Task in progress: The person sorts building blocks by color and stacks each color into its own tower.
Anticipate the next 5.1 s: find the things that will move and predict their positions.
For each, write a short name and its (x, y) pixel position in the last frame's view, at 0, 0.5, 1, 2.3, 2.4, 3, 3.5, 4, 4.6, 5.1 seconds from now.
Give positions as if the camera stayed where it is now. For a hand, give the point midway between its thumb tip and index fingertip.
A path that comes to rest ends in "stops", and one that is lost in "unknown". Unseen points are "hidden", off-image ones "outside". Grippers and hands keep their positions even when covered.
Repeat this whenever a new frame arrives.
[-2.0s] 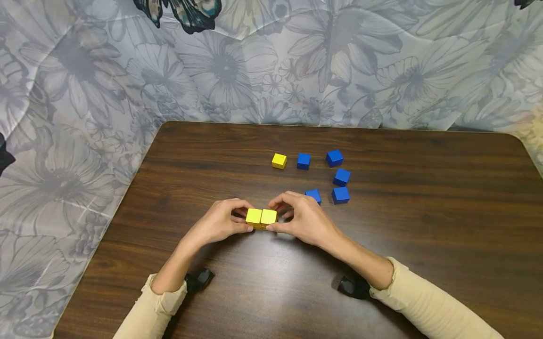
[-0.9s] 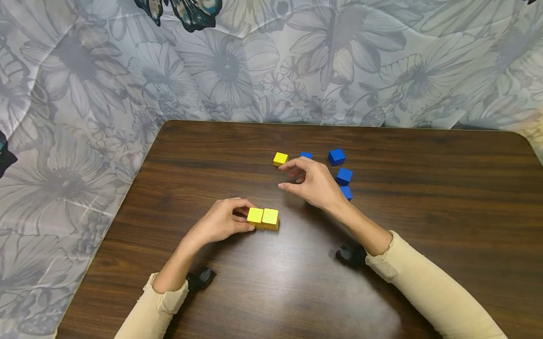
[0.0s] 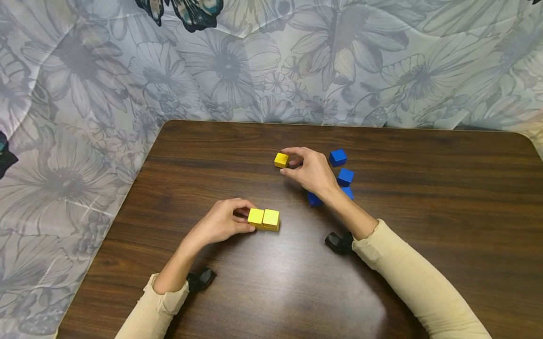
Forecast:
yellow cube block: (281, 160) (280, 160) (280, 159) (283, 162) (283, 163) (277, 174) (273, 188) (268, 200) (263, 209) (263, 212)
right hand: (289, 161) (289, 160) (288, 160) (292, 162) (292, 162) (287, 175) (283, 188) (276, 201) (272, 212) (271, 215)

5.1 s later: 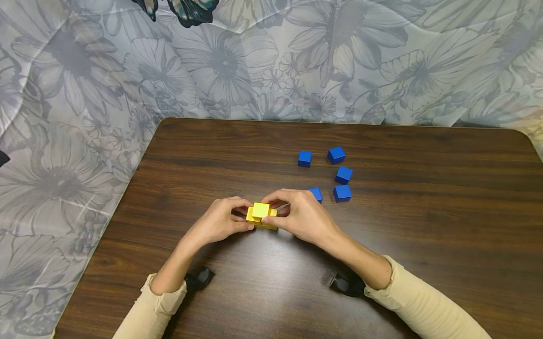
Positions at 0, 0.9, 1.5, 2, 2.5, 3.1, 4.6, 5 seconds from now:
left hand: (262, 221) (262, 218) (270, 212) (288, 206) (320, 205) (343, 205) (351, 192) (350, 194)
right hand: (269, 214) (271, 213) (281, 205) (305, 195) (339, 186) (358, 186) (357, 190) (355, 192)

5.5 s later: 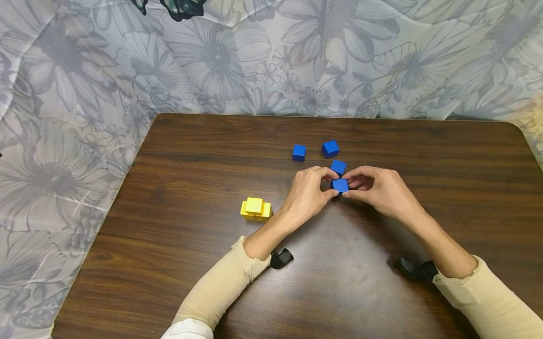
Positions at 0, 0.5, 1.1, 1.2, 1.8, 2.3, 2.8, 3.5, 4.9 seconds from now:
blue cube block: (340, 186) (346, 186) (345, 193) (344, 195) (334, 211) (326, 217) (322, 221) stops
left hand: (347, 185) (352, 185) (350, 193) (350, 195) (340, 213) (332, 218) (328, 222) (324, 223) (323, 224)
right hand: (351, 187) (357, 187) (357, 195) (356, 198) (347, 215) (339, 221) (334, 224) (331, 225) (325, 188)

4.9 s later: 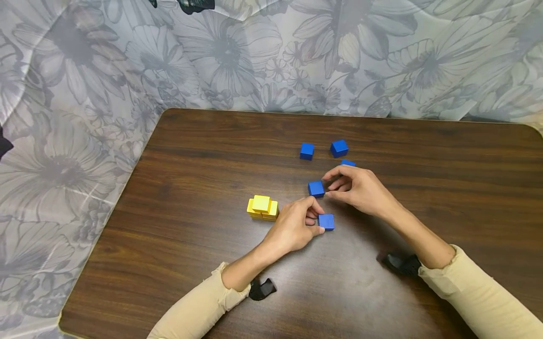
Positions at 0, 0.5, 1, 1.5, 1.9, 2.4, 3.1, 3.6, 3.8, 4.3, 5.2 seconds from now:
blue cube block: (316, 189) (316, 189) (316, 189) (323, 189) (332, 189) (347, 193) (350, 208) (349, 217) (347, 219) stops
right hand: (333, 188) (328, 188) (329, 190) (334, 190) (344, 190) (358, 196) (362, 212) (361, 221) (358, 224) stops

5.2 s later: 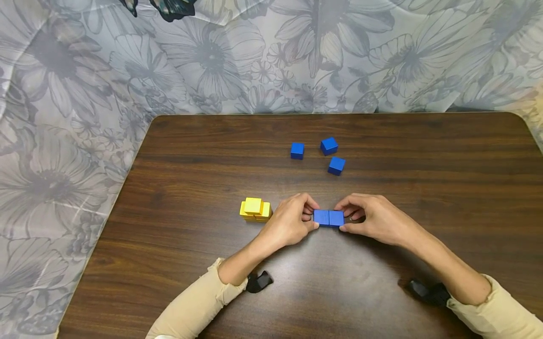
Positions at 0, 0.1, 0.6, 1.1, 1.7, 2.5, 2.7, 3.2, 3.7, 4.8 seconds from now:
blue cube block: (337, 165) (337, 165) (337, 165) (337, 165) (337, 165) (336, 167) (336, 167) (337, 172) (337, 184) (323, 211)
right hand: (346, 221) (345, 220) (347, 201) (351, 174) (351, 162) (347, 165) (348, 165) (348, 171) (348, 186) (336, 213)

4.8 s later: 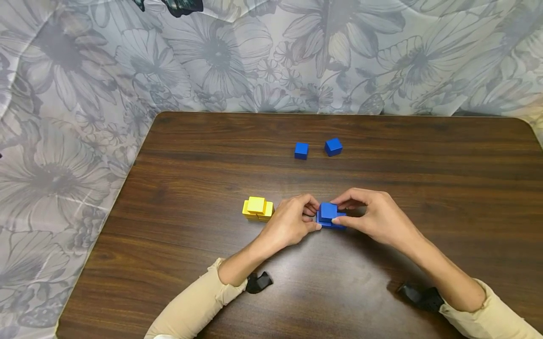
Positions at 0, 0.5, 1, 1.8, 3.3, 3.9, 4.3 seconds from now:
right hand: (341, 215) (339, 218) (339, 218) (345, 205) (351, 151) (346, 142) (344, 142)

